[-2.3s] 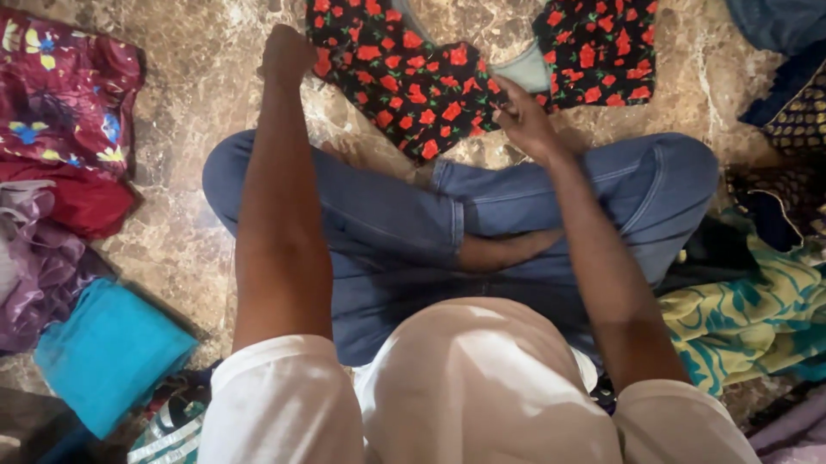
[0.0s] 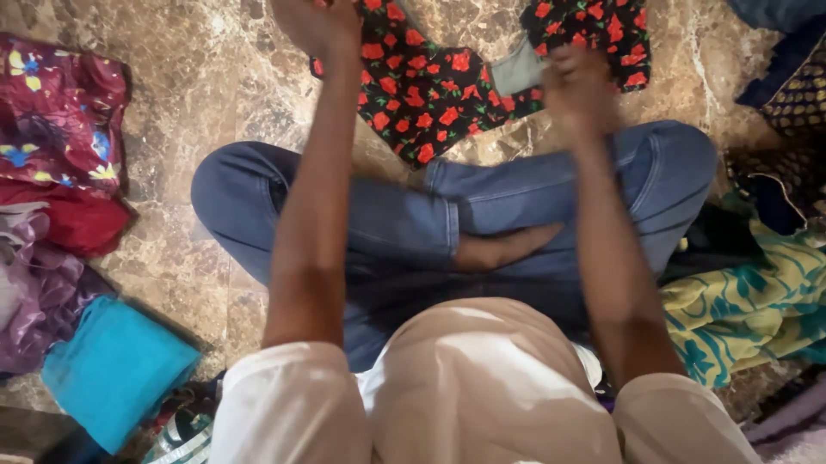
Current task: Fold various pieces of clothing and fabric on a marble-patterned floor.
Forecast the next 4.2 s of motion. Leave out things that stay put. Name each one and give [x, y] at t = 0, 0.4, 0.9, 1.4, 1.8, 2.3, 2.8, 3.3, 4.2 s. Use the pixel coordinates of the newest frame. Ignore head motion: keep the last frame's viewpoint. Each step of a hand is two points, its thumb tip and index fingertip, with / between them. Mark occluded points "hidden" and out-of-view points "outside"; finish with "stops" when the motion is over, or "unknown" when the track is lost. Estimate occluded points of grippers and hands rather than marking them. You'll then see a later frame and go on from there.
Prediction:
black blouse with red roses: [452, 88] [458, 88] [461, 93] [422, 78] [415, 75] [439, 74] [425, 78] [419, 78] [411, 72]
left hand: outside/[320, 7] [394, 116]/[364, 116] [396, 117]/[383, 109] [369, 115]/[386, 103] [402, 104]/[389, 90] [406, 107]/[367, 68] [418, 111]/[402, 95] [395, 106]/[394, 117] [407, 128]/[375, 126]
right hand: [549, 70]/[559, 62] [605, 64]/[639, 51] [622, 48]/[648, 23] [433, 161]/[420, 136] [444, 132]/[435, 71] [497, 93]/[528, 37] [486, 96]/[518, 34] [484, 106]/[507, 62] [456, 140]/[433, 107]

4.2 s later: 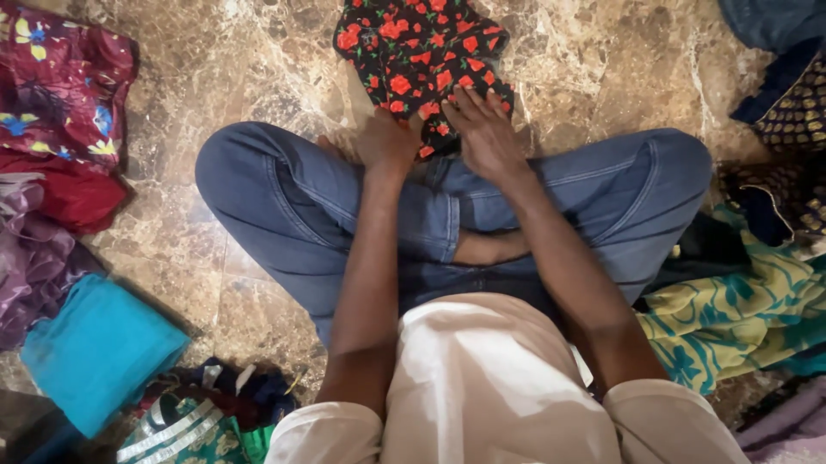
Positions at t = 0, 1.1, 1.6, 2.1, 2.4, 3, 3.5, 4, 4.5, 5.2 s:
black blouse with red roses: [426, 64] [448, 59] [443, 63] [430, 66] [433, 67] [442, 66] [424, 51] [447, 30] [491, 44] [492, 47]
left hand: [418, 121]/[384, 117] [448, 24]/outside outside outside outside [394, 17]/[381, 2] [341, 4]/[332, 1] [373, 14]/[363, 3] [438, 27]/outside [477, 132]/[488, 85]
right hand: [468, 137]/[446, 101] [437, 159]/[424, 101] [436, 160]/[422, 101] [434, 158]/[418, 103] [435, 159]/[418, 104] [475, 142]/[448, 89] [458, 125]/[445, 85] [411, 99]/[416, 48] [446, 83]/[442, 52] [509, 70]/[552, 36]

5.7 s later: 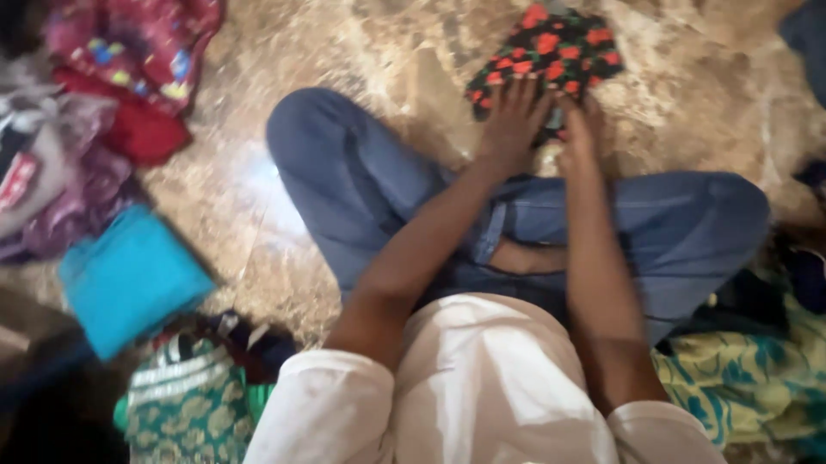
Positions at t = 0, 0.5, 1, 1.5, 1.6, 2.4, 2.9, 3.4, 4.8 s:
black blouse with red roses: [546, 62] [541, 65] [469, 89] [89, 438] [103, 433] [88, 441] [88, 441] [88, 441] hidden
left hand: [536, 146]/[547, 89] [541, 114]/[557, 74] [462, 119]/[417, 73] outside/[20, 453] outside/[48, 453] [107, 463]/outside [135, 384]/[78, 403] [150, 375]/[87, 398] [597, 62]/outside
right hand: [555, 95]/[564, 80] [565, 90]/[565, 86] [611, 62]/[573, 47] [584, 86]/[566, 79] [565, 88]/[546, 74] [535, 82]/[533, 83] [529, 77]/[527, 78] [528, 88]/[522, 80] [529, 130]/[529, 120]

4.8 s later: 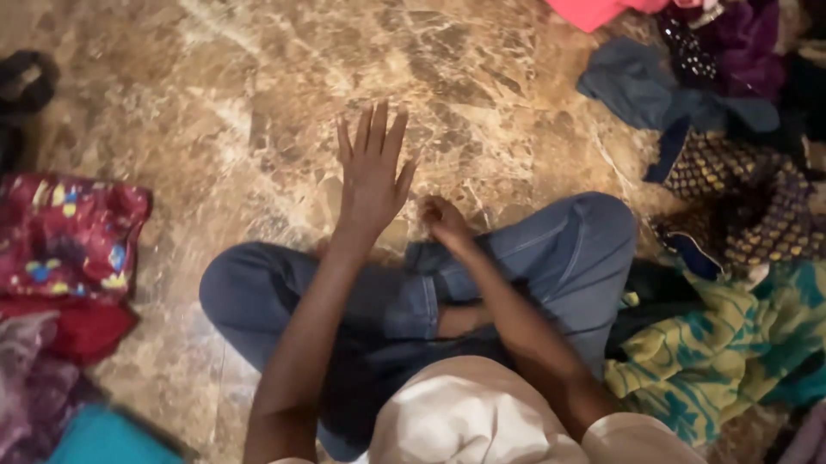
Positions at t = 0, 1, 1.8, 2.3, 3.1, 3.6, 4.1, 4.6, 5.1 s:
blue-grey dotted blouse: [652, 93] [652, 93] hidden hidden [449, 128] [372, 137] [378, 144] [435, 153] [434, 157]
left hand: [411, 165]/[398, 118] [427, 209]/[433, 192] [425, 207]/[431, 187] [421, 209]/[426, 184] [417, 207]/[420, 183] [415, 202]/[417, 182] [367, 168]/[360, 144] [360, 157]/[339, 115] [371, 160]/[372, 136]

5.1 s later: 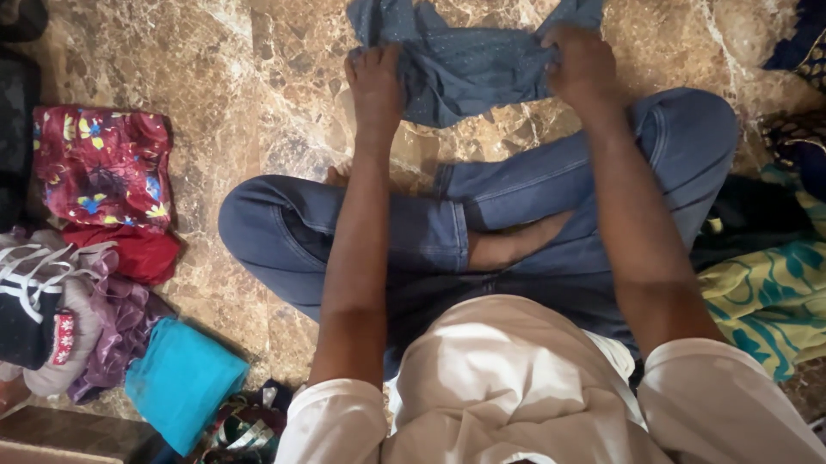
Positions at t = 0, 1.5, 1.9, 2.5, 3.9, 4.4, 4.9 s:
blue-grey dotted blouse: [475, 64] [490, 58] [459, 93] [300, 4] outside outside [534, 13]
left hand: [398, 76]/[396, 44] [303, 85]/[277, 6] [214, 12]/outside [271, 12]/[280, 2] [276, 62]/[275, 56] [279, 54]/[264, 56] outside

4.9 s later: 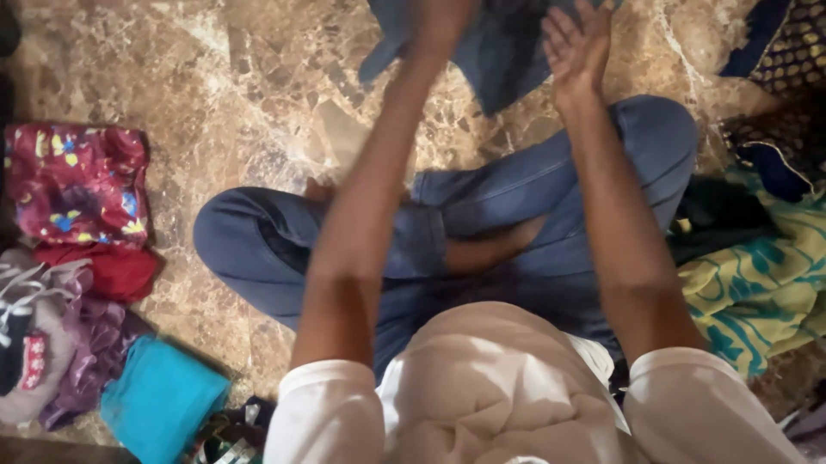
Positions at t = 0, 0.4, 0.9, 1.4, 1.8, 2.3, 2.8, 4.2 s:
blue-grey dotted blouse: [497, 45] [494, 62] [496, 72] [512, 81] [516, 70] [534, 69] [527, 64] [453, 66]
left hand: outside [456, 63]/[455, 28] [475, 91]/[459, 32] [489, 107]/[488, 86] [501, 132]/[503, 117] [510, 141]/[513, 119] [502, 140]/[515, 118] [436, 99]/[445, 74]
right hand: [603, 11]/outside [582, 29]/[556, 24] [562, 29]/[557, 31] [568, 41]/[577, 38] [601, 50]/[607, 41] [623, 55]/[639, 37] [612, 58]/[619, 44] [524, 113]/[513, 87]

